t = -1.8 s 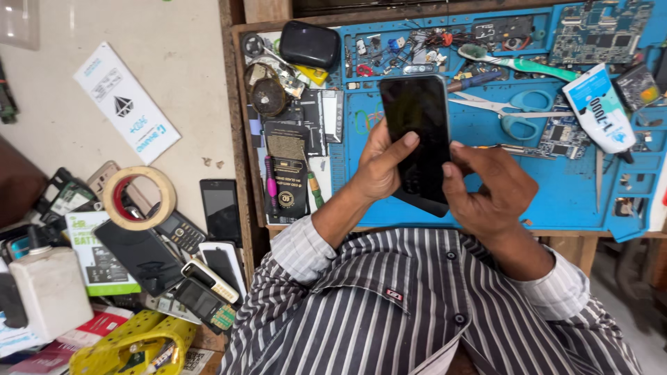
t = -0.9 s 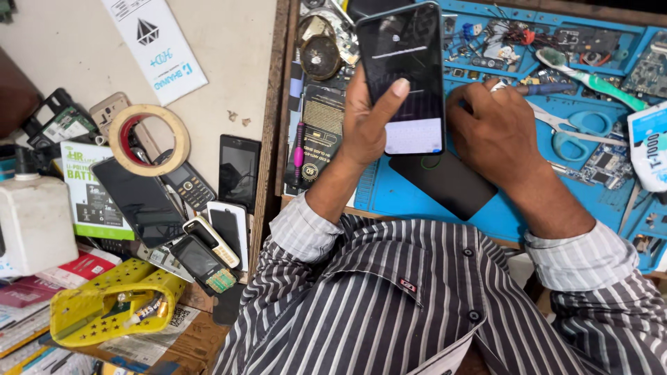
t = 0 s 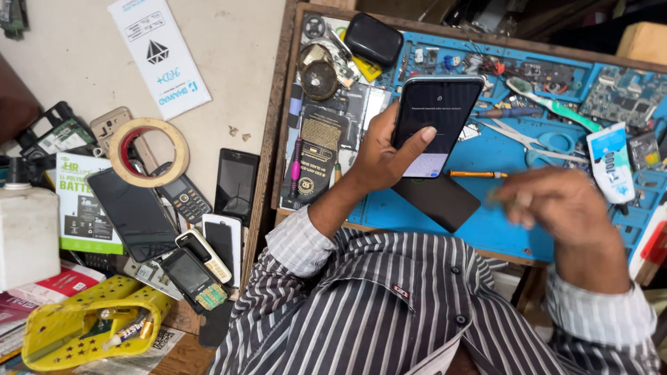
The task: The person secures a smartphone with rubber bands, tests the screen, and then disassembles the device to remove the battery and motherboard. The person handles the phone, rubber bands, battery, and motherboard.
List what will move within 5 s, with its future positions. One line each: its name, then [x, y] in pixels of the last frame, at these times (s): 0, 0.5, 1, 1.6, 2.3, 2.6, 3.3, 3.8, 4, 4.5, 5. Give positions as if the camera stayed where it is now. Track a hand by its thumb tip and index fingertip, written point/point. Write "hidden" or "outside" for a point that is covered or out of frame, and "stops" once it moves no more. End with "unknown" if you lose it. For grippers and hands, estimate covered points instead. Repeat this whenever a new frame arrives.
light blue smartphone: [434, 125] [453, 139] [424, 124] [400, 106] [383, 129] [397, 127] [390, 97] [318, 103] [348, 116] [377, 91] [389, 106]
green rubber band: [505, 203] [514, 114] [440, 121] [414, 102] [378, 129] [396, 127] [401, 95] [325, 93] [357, 108] [360, 94] [378, 111]
green rubber band: hidden hidden hidden hidden hidden hidden hidden hidden [397, 115] [421, 128] [436, 127]
left hand: [430, 132]/[438, 107] [444, 153]/[446, 129] [422, 123]/[427, 106] [395, 103]/[398, 86] [338, 103]/[405, 64] [370, 111]/[414, 72] [367, 104]/[370, 64] [273, 106]/[335, 79] [307, 113]/[355, 81] [376, 106]/[362, 73] [399, 114]/[412, 81]
right hand: [522, 196]/[500, 197] [522, 139]/[510, 83] [437, 188]/[423, 143] [435, 152]/[435, 132] [377, 202]/[382, 188] [384, 195]/[389, 168] [435, 160]/[443, 134] [416, 146]/[411, 131] [414, 136]/[401, 122] [425, 118]/[433, 117] [513, 301]/[510, 300]

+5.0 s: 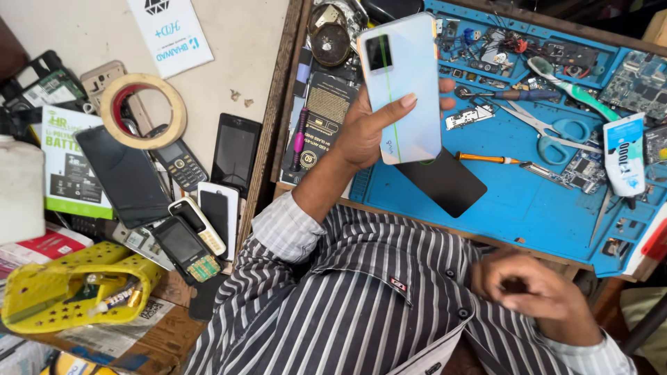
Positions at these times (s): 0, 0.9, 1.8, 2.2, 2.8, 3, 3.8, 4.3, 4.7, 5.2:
light blue smartphone: [402, 90] [454, 114] [420, 91] [419, 97] [442, 135] [388, 118] [364, 97] [353, 97] [353, 95] [366, 99]
green rubber band: [390, 94] [437, 115] [408, 98] [407, 104] [425, 132] [374, 120] [353, 102] [345, 102] [345, 101] [352, 105]
green rubber band: [451, 114] [476, 116] [434, 95] [433, 99] [522, 59] [492, 97] [457, 136] [482, 131] [468, 117] [468, 117]
red rubber band: hidden hidden hidden hidden hidden hidden [423, 118] [423, 118] [423, 118] [450, 165]
red rubber band: hidden hidden hidden hidden hidden hidden [423, 118] [423, 118] [423, 118] [449, 165]
red rubber band: hidden hidden hidden hidden hidden hidden [423, 118] [423, 118] [423, 118] [449, 165]
left hand: [412, 98]/[430, 63] [461, 123]/[469, 118] [430, 88]/[426, 73] [418, 89]/[444, 64] [446, 137]/[464, 112] [395, 118]/[414, 90] [373, 92]/[388, 71] [363, 90]/[378, 67] [355, 85]/[372, 63] [372, 96]/[385, 68]
right hand: [509, 303]/[504, 301] [461, 136]/[455, 112] [447, 155]/[453, 125] [438, 169]/[454, 123] [525, 67]/[539, 58] [492, 91]/[504, 85] [466, 139]/[464, 138] [494, 127]/[491, 129] [439, 138]/[438, 129] [460, 166]/[467, 170]

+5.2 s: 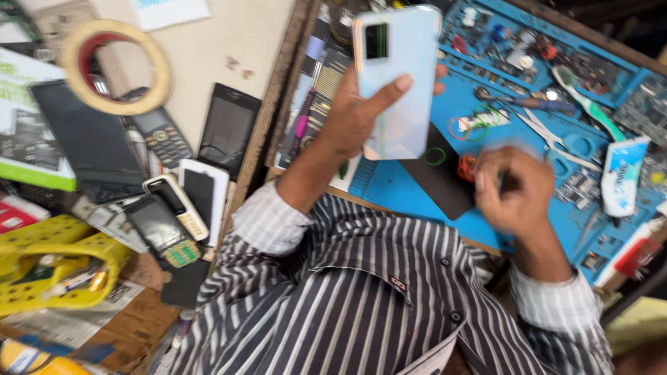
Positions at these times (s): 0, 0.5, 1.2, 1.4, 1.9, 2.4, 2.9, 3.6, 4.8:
light blue smartphone: [397, 83] [434, 99] [441, 115] [437, 116] [433, 114] [446, 130] [462, 130] [470, 143] [447, 89]
green rubber band: [379, 87] [415, 96] [427, 111] [424, 113] [420, 111] [432, 126] [457, 128] hidden [436, 94]
red rubber band: [467, 167] [497, 210] [493, 132] [507, 127] [485, 195] [554, 240] [471, 131] [501, 147] [466, 86]
red rubber band: [467, 167] [499, 211] [503, 132] [509, 134] [482, 123] stops
red rubber band: [467, 167] [500, 211] [507, 132] [513, 133] [500, 148] stops
left hand: [407, 81]/[423, 51] [446, 99]/[452, 66] [455, 115]/[455, 89] [453, 115]/[453, 88] [448, 111]/[448, 87] [460, 132]/[460, 108] [488, 128]/[484, 107] [486, 160]/[489, 131] [393, 54]/[468, 51]
right hand: [478, 169]/[484, 174] [512, 197]/[492, 200] [495, 146]/[492, 139] [495, 148]/[496, 136] [493, 215]/[500, 215] [565, 235]/[542, 249] [448, 188]/[444, 160] [462, 164]/[463, 151] [436, 175]/[491, 128]

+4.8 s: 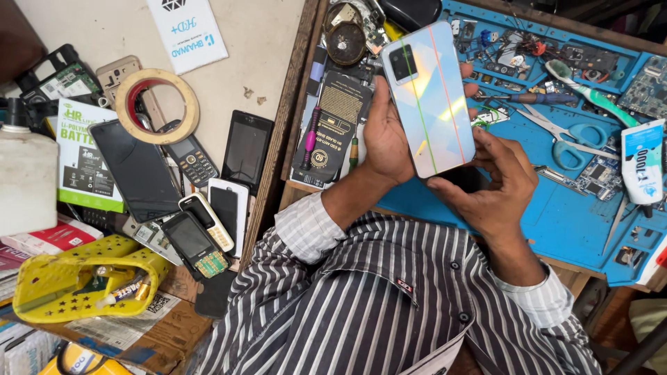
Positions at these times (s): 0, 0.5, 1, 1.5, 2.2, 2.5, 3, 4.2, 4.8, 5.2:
light blue smartphone: [429, 100] [434, 108] [468, 193] [462, 207] [434, 94] [430, 97] [365, 94] [402, 137] [490, 163] [458, 151]
green rubber band: [419, 106] [422, 113] [461, 187] [453, 201] [420, 100] [415, 104] [352, 100] [380, 135] [401, 134] [414, 134]
red rubber band: [447, 96] [451, 104] [479, 206] [472, 221] [456, 93] [451, 95] [385, 96] [412, 140] [447, 152] [471, 160]
red rubber band: [463, 127] [463, 127] [463, 127] [463, 127] [463, 127] [463, 127] [463, 127] hidden [497, 159] [523, 163]
left hand: [375, 76]/[442, 65] [387, 83]/[457, 78] [475, 196]/[501, 188] [468, 204]/[495, 205] [392, 79]/[451, 56] [391, 81]/[448, 62] [319, 74]/[385, 54] [399, 137]/[434, 132] [471, 180]/[493, 164] [463, 165]/[476, 159]
right hand: [433, 180]/[478, 131] [431, 186]/[474, 139] [537, 153]/[512, 140] [527, 157]/[508, 153] [453, 180]/[501, 151] [439, 174]/[495, 131] [493, 156]/[499, 143] [512, 314]/[521, 314] [490, 210]/[500, 111] [543, 180]/[539, 150]

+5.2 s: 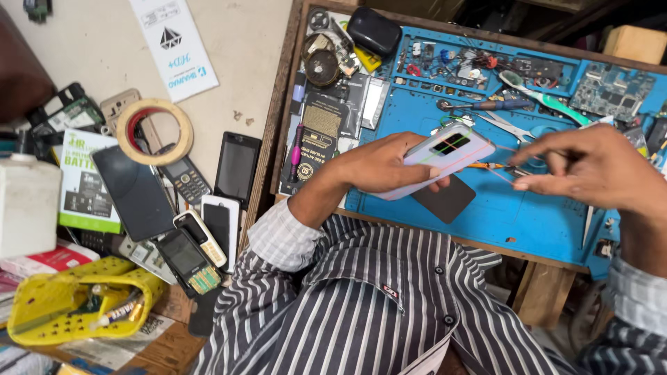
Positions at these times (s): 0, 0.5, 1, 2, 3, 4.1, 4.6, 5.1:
light blue smartphone: [436, 161] [424, 152] [439, 155] [455, 168] [478, 200] [451, 203] [461, 229] [460, 234]
green rubber band: [395, 149] [410, 148] [425, 150] [441, 162] hidden [438, 195] [454, 223] [454, 228]
red rubber band: [448, 169] [438, 161] [450, 162] [465, 176] hidden [460, 214] [470, 246] [472, 250]
red rubber band: [498, 170] [498, 164] [487, 176] [521, 164] [526, 192] [476, 186] [494, 223] [499, 221]
left hand: [440, 174]/[453, 168] [429, 159]/[452, 147] [448, 159]/[465, 153] [461, 172]/[479, 162] [458, 215]/[471, 208] [455, 202]/[478, 211] [473, 239]/[487, 247] [472, 244]/[477, 256]
right hand: [519, 184]/[512, 157] [534, 197]/[534, 197] [504, 205]/[504, 200] [556, 178]/[546, 180] [527, 208]/[501, 162] [497, 200]/[514, 181] [551, 200]/[502, 180] [542, 198]/[491, 204]

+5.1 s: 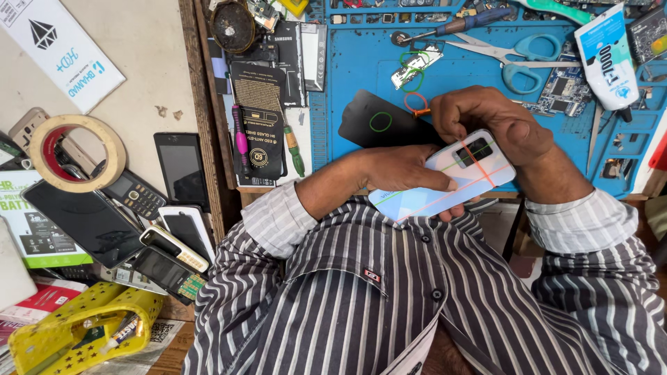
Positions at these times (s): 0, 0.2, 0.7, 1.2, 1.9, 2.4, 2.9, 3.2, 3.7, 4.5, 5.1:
light blue smartphone: [442, 176] [442, 177] [410, 112] [394, 99] [398, 96] [394, 99] [396, 98] [393, 96] [391, 99] [347, 146] [337, 151]
green rubber band: [435, 171] [435, 171] [387, 111] [375, 105] [381, 103] [378, 106] [380, 104] [376, 104] [372, 106] [346, 133] [326, 153]
red rubber band: [456, 192] [456, 192] [423, 113] [410, 96] [417, 94] [413, 95] [414, 94] [411, 93] [403, 95] [364, 145] [349, 146]
red rubber band: [477, 162] [478, 163] [410, 66] [383, 62] [390, 60] [386, 64] [388, 60] [383, 59] [377, 58] [344, 112] [335, 122]
left hand: [455, 186]/[465, 196] [455, 188]/[465, 197] [418, 114]/[450, 92] [413, 107]/[427, 72] [427, 111]/[433, 72] [425, 110]/[432, 72] [428, 111]/[435, 77] [423, 109]/[430, 75] [412, 111]/[426, 77] [350, 154]/[372, 115] [343, 179]/[358, 126]
right hand: [525, 129]/[470, 138] [528, 124]/[476, 137] [496, 110]/[506, 100] [441, 125]/[447, 122] [439, 126]/[450, 110] [440, 122]/[446, 109] [443, 120]/[445, 109] [445, 123]/[445, 112] [446, 131]/[445, 119] [426, 84]/[422, 68] [408, 114]/[409, 98]

